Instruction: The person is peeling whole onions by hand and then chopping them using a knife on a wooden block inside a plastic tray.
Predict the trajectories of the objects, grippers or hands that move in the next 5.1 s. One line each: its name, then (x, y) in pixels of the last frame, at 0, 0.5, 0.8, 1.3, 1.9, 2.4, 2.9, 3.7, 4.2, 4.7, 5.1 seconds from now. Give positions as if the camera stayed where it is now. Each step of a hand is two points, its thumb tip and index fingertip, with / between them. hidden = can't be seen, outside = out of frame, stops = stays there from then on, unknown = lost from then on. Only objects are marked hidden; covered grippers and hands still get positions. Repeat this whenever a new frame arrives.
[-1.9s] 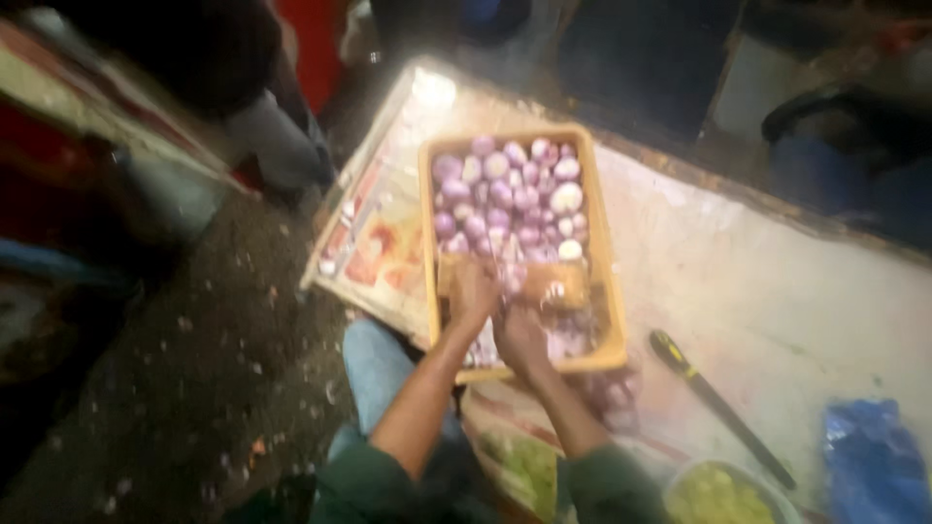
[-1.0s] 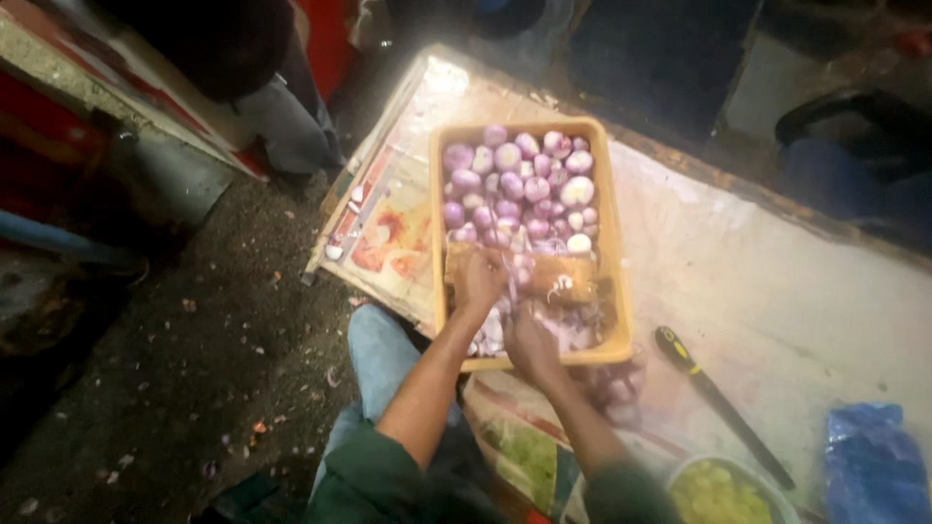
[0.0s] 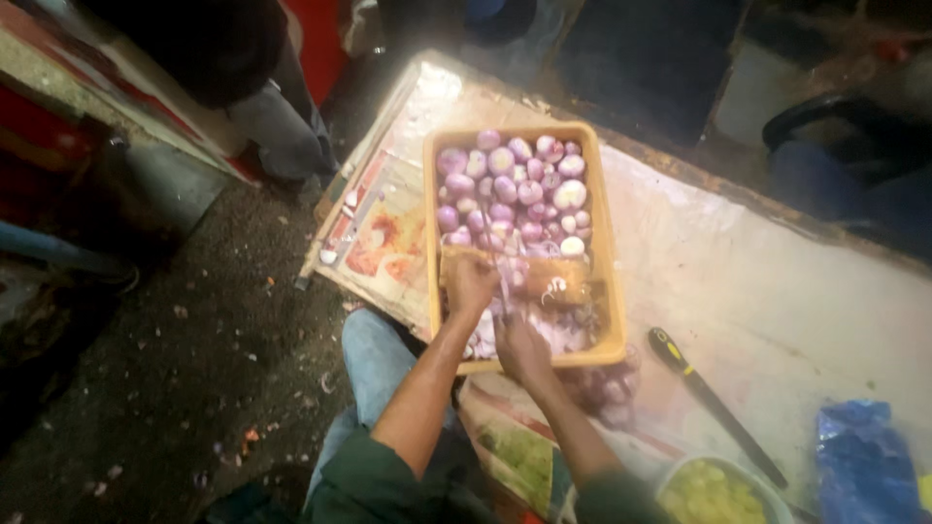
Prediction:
long kitchen knife: (497, 265) (500, 277) (493, 255) (508, 276) (508, 291) (502, 281) (498, 275) (495, 265) (573, 267) (605, 260) (558, 273)
peeled red onion: (494, 269) (492, 266) (491, 268) (496, 279) (495, 279) (491, 272) (489, 270) (491, 267) (514, 277) hidden hidden
left hand: (501, 269)/(489, 271) (498, 271)/(490, 269) (496, 272)/(491, 270) (501, 279)/(496, 275) (496, 280)/(494, 277) (496, 276)/(493, 276) (494, 277)/(489, 277) (497, 277)/(491, 277) (521, 278)/(499, 250) (544, 285)/(549, 250) (467, 276)/(474, 257)
right hand: (497, 318)/(506, 325) (501, 327)/(512, 335) (494, 312)/(499, 304) (508, 322)/(522, 317) (508, 331)/(520, 329) (501, 326)/(513, 329) (500, 329)/(511, 334) (495, 317)/(507, 313) (561, 337)/(557, 336) (581, 332)/(584, 328) (539, 336)/(536, 347)

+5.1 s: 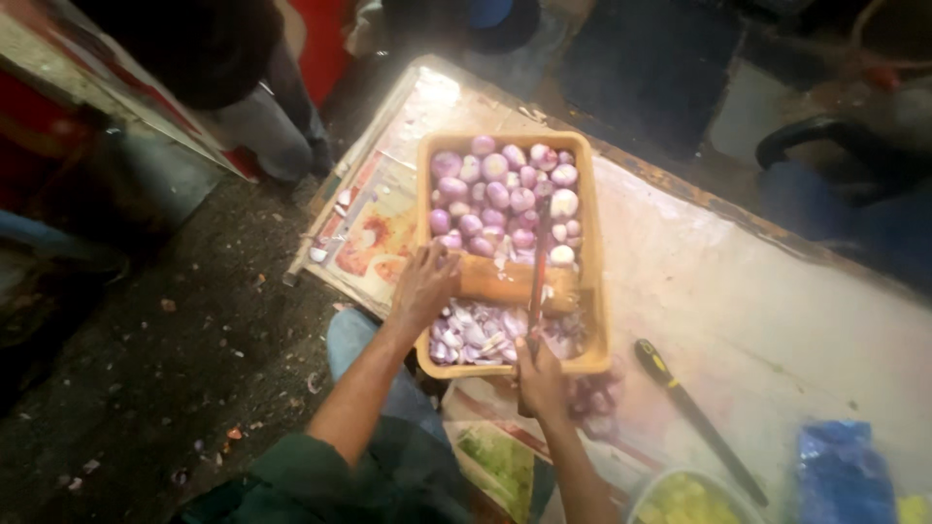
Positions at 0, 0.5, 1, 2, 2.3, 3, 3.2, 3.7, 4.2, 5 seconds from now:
long kitchen knife: (539, 279) (460, 282) (451, 269) (444, 272) (445, 263) (450, 275) (450, 278) (448, 274) (445, 276) (447, 283)
left hand: (448, 280)/(456, 261) (452, 273)/(451, 267) (451, 270)/(447, 270) (446, 273)/(443, 272) (443, 267)/(441, 270) stops
right hand: (518, 341)/(515, 353) (455, 329)/(463, 338) (448, 315)/(455, 313) (446, 310)/(453, 311) (448, 320)/(456, 317) (450, 327)/(461, 336) (452, 333)/(464, 328) (448, 327)/(458, 333) (447, 328)/(459, 346) (443, 328)/(453, 340)

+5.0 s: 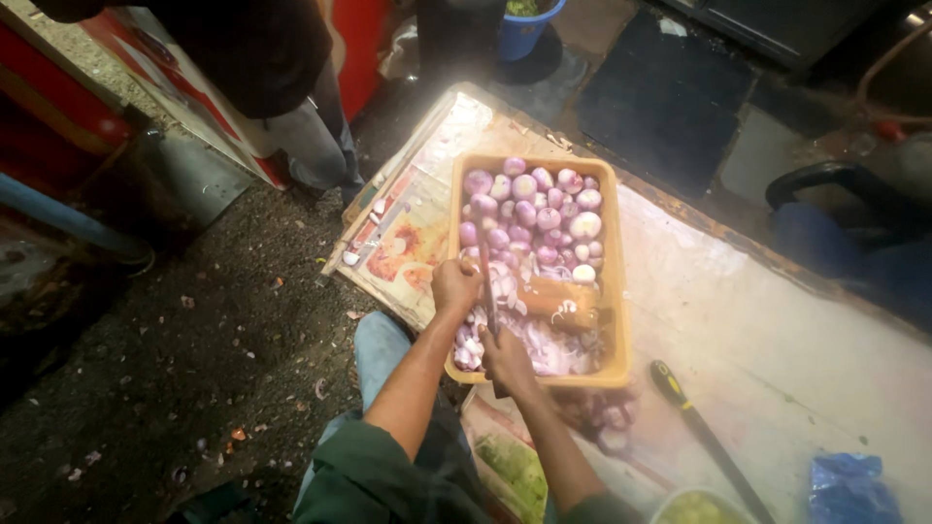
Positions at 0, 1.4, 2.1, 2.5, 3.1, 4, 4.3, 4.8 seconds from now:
long kitchen knife: (486, 285) (489, 263) (488, 277) (524, 275) (604, 279) (550, 271) (509, 270) (504, 267)
peeled red onion: (473, 274) (476, 274) (478, 275) (499, 276) hidden hidden hidden hidden
peeled red onion: hidden hidden hidden hidden (500, 204) (508, 267) (496, 274) (504, 270)
left hand: (480, 273)/(473, 273) (476, 273)/(472, 270) (479, 274)/(472, 271) (498, 263)/(491, 259) (519, 222)/(514, 202) (502, 257)/(497, 248) (496, 275)/(489, 265) (506, 282)/(500, 257)
right hand: (481, 327)/(488, 341) (480, 308)/(488, 309) (483, 317)/(492, 321) (510, 322)/(506, 324) (567, 342)/(563, 353) (540, 328)/(552, 319) (512, 330)/(524, 331) (500, 325)/(507, 331)

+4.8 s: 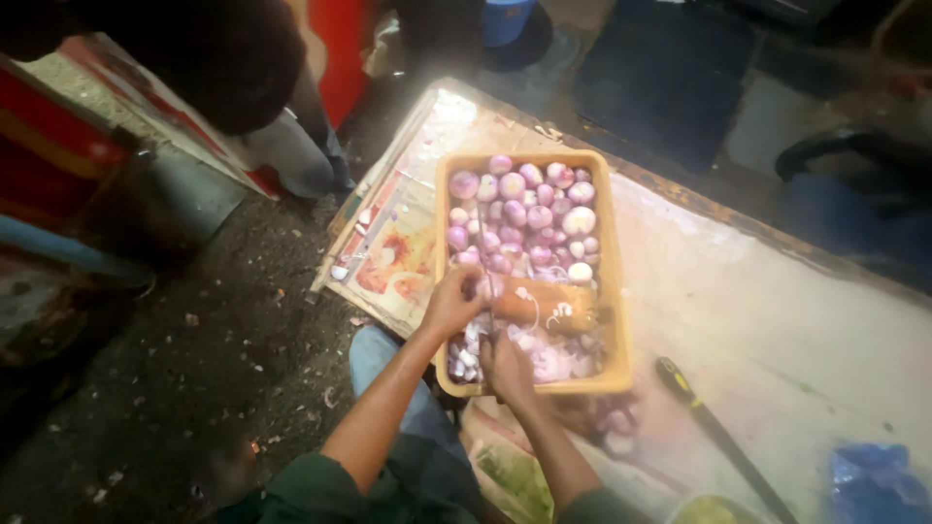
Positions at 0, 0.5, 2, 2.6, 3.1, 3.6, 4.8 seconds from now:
long kitchen knife: (486, 284) (486, 291) (469, 300) (461, 279) (462, 280) (464, 284) (468, 293)
peeled red onion: (485, 288) (468, 295) (459, 298) (455, 290) stops
left hand: (487, 301)/(480, 275) (473, 306)/(477, 283) (464, 291)/(456, 286) (467, 290)/(459, 291) (467, 291)/(460, 291) (465, 291)/(461, 292) (464, 285)/(458, 282)
right hand: (486, 344)/(494, 348) (483, 345)/(491, 347) (473, 354)/(480, 361) (461, 338)/(472, 331) (461, 330)/(469, 324) (462, 331)/(468, 335) (469, 339)/(477, 335)

